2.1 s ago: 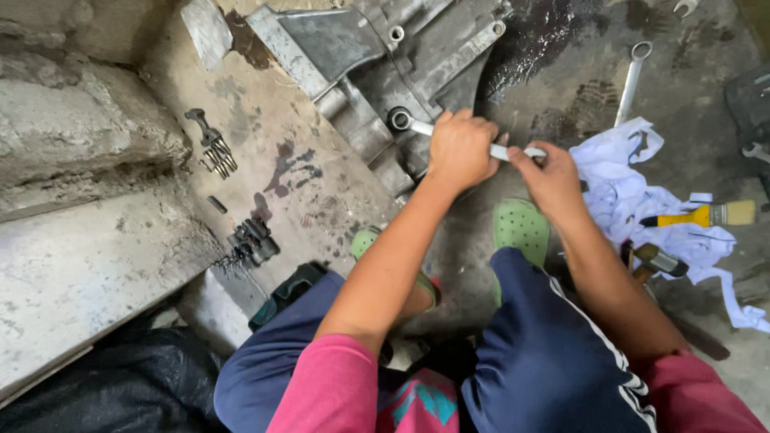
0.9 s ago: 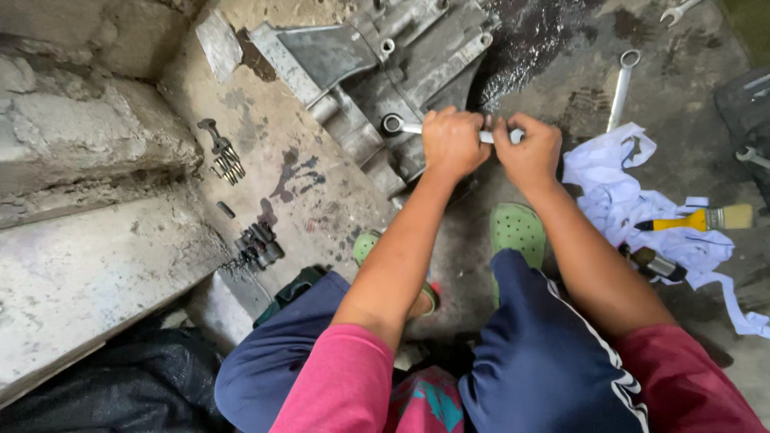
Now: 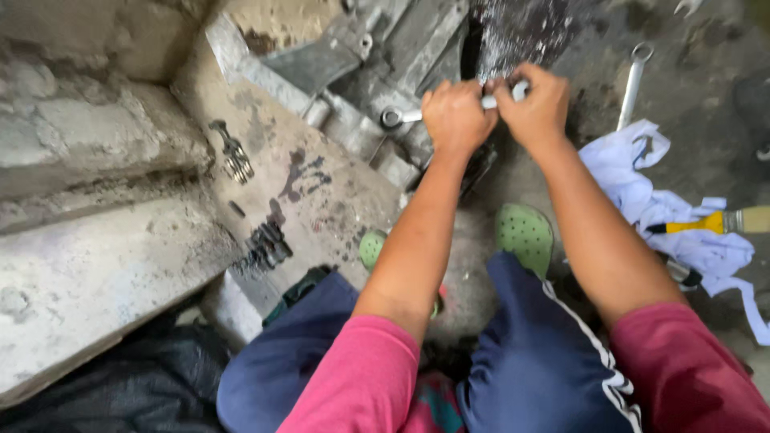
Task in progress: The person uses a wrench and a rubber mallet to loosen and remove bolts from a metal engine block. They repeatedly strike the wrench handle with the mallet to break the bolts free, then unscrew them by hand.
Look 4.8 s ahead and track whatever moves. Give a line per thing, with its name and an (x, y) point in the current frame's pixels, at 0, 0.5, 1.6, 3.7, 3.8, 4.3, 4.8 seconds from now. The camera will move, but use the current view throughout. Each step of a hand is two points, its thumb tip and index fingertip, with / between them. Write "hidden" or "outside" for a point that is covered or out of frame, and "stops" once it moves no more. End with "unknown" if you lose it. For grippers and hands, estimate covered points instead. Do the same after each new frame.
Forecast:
large silver combination wrench: (455, 108) (464, 118) (411, 82) (404, 49) (410, 49) (404, 53) (408, 44)
black rubber mallet with wooden handle: hidden hidden hidden hidden hidden (651, 293) (614, 292)
grey metal engine block housing: (379, 82) (376, 81) (352, 70) (346, 78) (351, 79) (355, 85) (362, 65)
left hand: (489, 94)/(477, 97) (494, 115)/(479, 120) (454, 75)/(441, 78) (430, 41)/(407, 43) (429, 43)/(403, 42) (413, 58)/(391, 10) (405, 50)/(387, 25)
right hand: (498, 79)/(512, 81) (512, 109)/(530, 112) (450, 58)/(471, 51) outside (500, 24)/(522, 8) (597, 271)/(636, 267) (603, 299)/(615, 284)

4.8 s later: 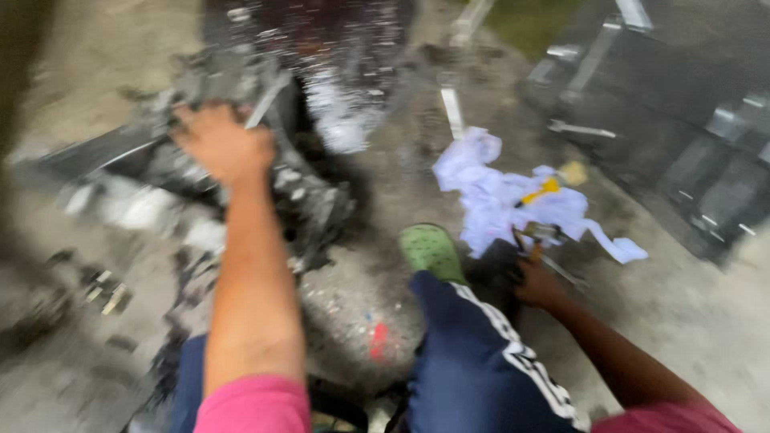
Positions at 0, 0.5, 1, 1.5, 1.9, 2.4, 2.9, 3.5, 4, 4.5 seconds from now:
large silver combination wrench: (253, 120) (248, 127) (247, 125) (244, 125) (244, 126) (240, 121) (236, 119) stops
black rubber mallet with wooden handle: (511, 274) (403, 158) (367, 122) (351, 104) (379, 104) (362, 72) (336, 80) (252, 47) (352, 90) (366, 66)
grey metal engine block housing: (211, 150) (197, 167) (198, 172) (190, 163) (192, 169) (191, 160) (189, 164) (198, 161) (193, 168) (191, 166)
left hand: (251, 126)/(224, 108) (250, 130)/(211, 103) (241, 120)/(197, 95) (240, 118)/(193, 93) (234, 118)/(189, 96) (233, 118)/(185, 97) (229, 110)/(184, 96) (230, 117)/(184, 101) (236, 122)/(187, 102) (236, 124)/(189, 105)
right hand: (508, 283)/(510, 266) (358, 149)/(361, 127) (321, 110)/(318, 105) (318, 105)/(325, 110) (326, 88)/(333, 97) (318, 85)/(331, 88) (312, 75)/(320, 78) (270, 77)/(275, 68) (319, 81)/(323, 90) (319, 74)/(320, 71)

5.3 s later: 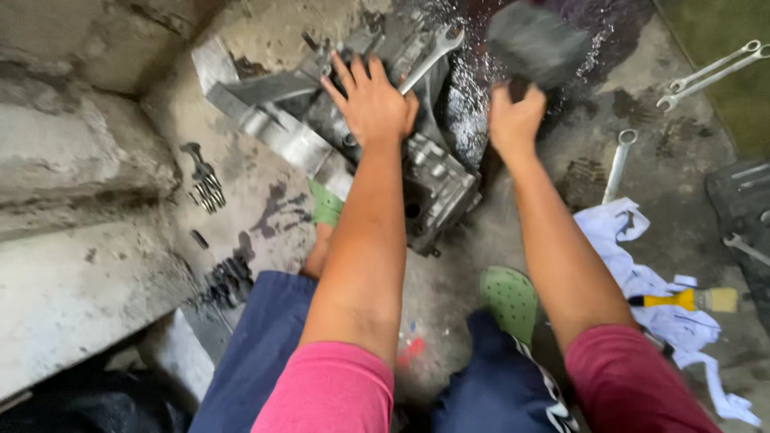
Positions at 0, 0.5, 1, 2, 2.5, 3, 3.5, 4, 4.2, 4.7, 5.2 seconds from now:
large silver combination wrench: (404, 87) (406, 85) (404, 87) (398, 83) (404, 81) (418, 124) (423, 121) (417, 130) (420, 136) (418, 131) (417, 138)
black rubber mallet with wooden handle: (529, 66) (495, 80) (529, 69) (525, 25) (583, 38) (541, 108) (530, 94) (513, 110) (514, 126) (519, 115) (506, 138)
left hand: (407, 92)/(371, 54) (406, 88)/(369, 54) (405, 88)/(366, 55) (401, 88)/(360, 54) (408, 85)/(395, 70) (452, 112)/(433, 121) (448, 124)/(437, 119) (444, 133)/(436, 124) (443, 145)/(439, 133) (447, 129)/(436, 128) (447, 149)/(443, 140)
right hand: (504, 65)/(504, 78) (483, 76)/(484, 80) (505, 50)/(512, 63) (493, 44)/(499, 55) (546, 46)/(546, 52) (509, 114)/(500, 119) (483, 107)/(483, 102) (474, 120)/(474, 128) (471, 137)/(475, 138) (479, 120)/(481, 134) (463, 147)/(477, 139)

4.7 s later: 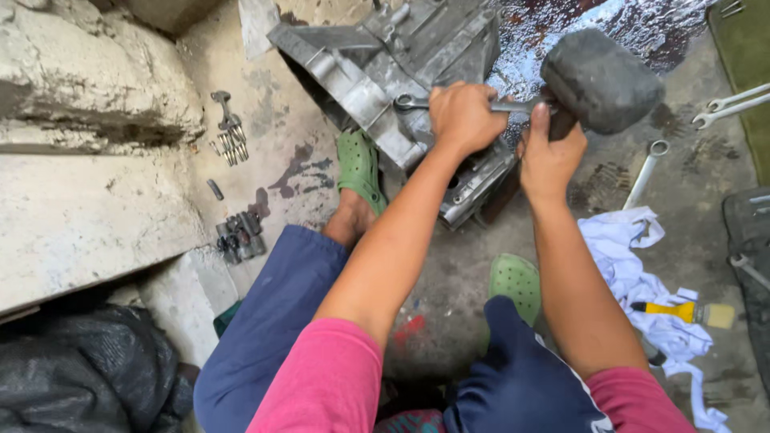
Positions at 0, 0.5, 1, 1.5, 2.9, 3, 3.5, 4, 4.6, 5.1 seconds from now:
large silver combination wrench: (473, 106) (471, 112) (475, 101) (468, 90) (472, 84) (471, 78) (478, 75) (471, 57) (482, 64) (475, 73)
black rubber mallet with wooden handle: (584, 102) (570, 122) (578, 102) (572, 77) (574, 66) (568, 64) (578, 44) (559, 21) (567, 27) (559, 35)
left hand: (502, 108)/(489, 107) (497, 129)/(494, 120) (507, 86)/(492, 99) (505, 74)/(491, 83) (500, 76)/(485, 76) (497, 65)/(482, 67) (500, 79)/(487, 63) (496, 53)/(476, 42) (479, 85)/(462, 29) (471, 98)/(464, 74)
right hand: (541, 101)/(538, 117) (523, 125)/(537, 120) (531, 104)/(536, 112) (533, 80)/(538, 94) (529, 74)/(541, 81) (526, 65)/(540, 81) (533, 55)/(539, 61) (520, 24)/(533, 35) (526, 44)/(548, 46) (515, 50)/(541, 48)

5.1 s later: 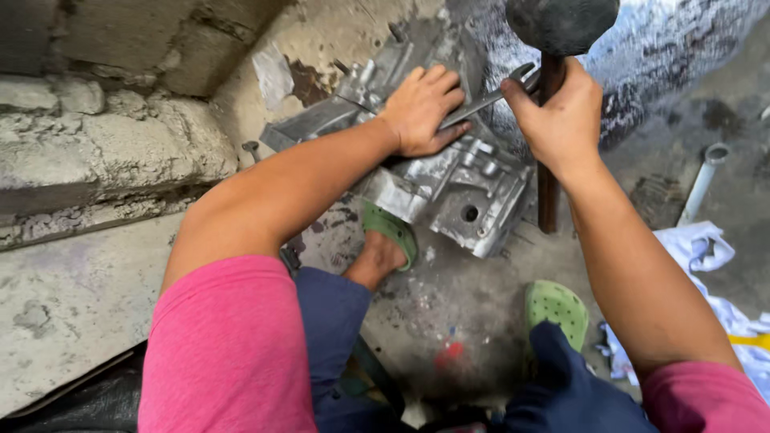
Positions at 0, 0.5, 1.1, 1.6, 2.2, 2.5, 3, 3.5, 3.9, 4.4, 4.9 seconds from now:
large silver combination wrench: (469, 111) (483, 126) (469, 115) (471, 107) (472, 95) (471, 91) (464, 87) (467, 85) (461, 86) stops
black rubber mallet with wooden handle: (555, 60) (607, 79) (571, 58) (570, 37) (619, 121) (600, 124) (586, 110) (617, 90) (567, 81) (617, 88) (641, 57)
grey metal engine block housing: (411, 135) (402, 131) (395, 131) stops
left hand: (470, 134)/(461, 109) (521, 128)/(488, 127) (495, 115)/(472, 109) (481, 112)/(476, 101) (483, 100)/(475, 95) (483, 95)/(470, 88) (474, 88)/(460, 79) stops
right hand: (505, 85)/(537, 76) (544, 99)/(568, 102) (527, 85)/(547, 98) (526, 66)/(547, 81) (577, 124)/(585, 125) (556, 119)/(564, 117) (537, 96)/(540, 104) (549, 85)/(552, 102) (547, 84)/(558, 92) (550, 73)/(558, 80) (562, 64)/(573, 69)

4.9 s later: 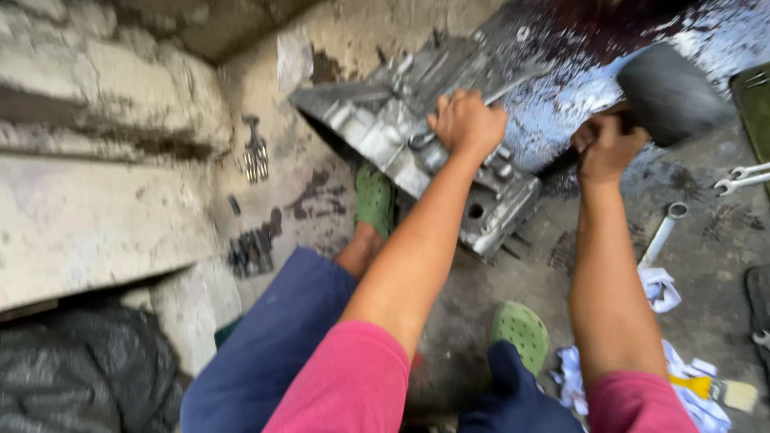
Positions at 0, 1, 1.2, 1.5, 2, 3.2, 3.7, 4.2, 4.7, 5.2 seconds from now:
large silver combination wrench: (481, 103) (481, 98) (482, 97) (479, 94) (473, 102) (477, 58) (492, 155) (493, 141) (492, 145) (491, 155)
black rubber mallet with wooden handle: (644, 111) (627, 108) (633, 92) (608, 80) (657, 106) (656, 72) (607, 142) (608, 115) (611, 120) (603, 135)
left hand: (493, 111)/(480, 101) (491, 108)/(476, 98) (492, 106)/(476, 100) (490, 104)/(474, 95) (487, 104)/(469, 96) (500, 79)/(485, 78) (509, 151)/(503, 139) (504, 136)/(493, 134) (507, 141)/(493, 141) (510, 156)/(501, 145)
right hand: (578, 103)/(586, 110) (573, 94)/(580, 98) (578, 92)/(588, 99) (575, 90)/(586, 85) (589, 79)/(599, 85) (618, 76)/(602, 80) (561, 156)/(556, 157) (549, 138)/(558, 135) (552, 139)/(561, 137) (550, 153)/(557, 155)

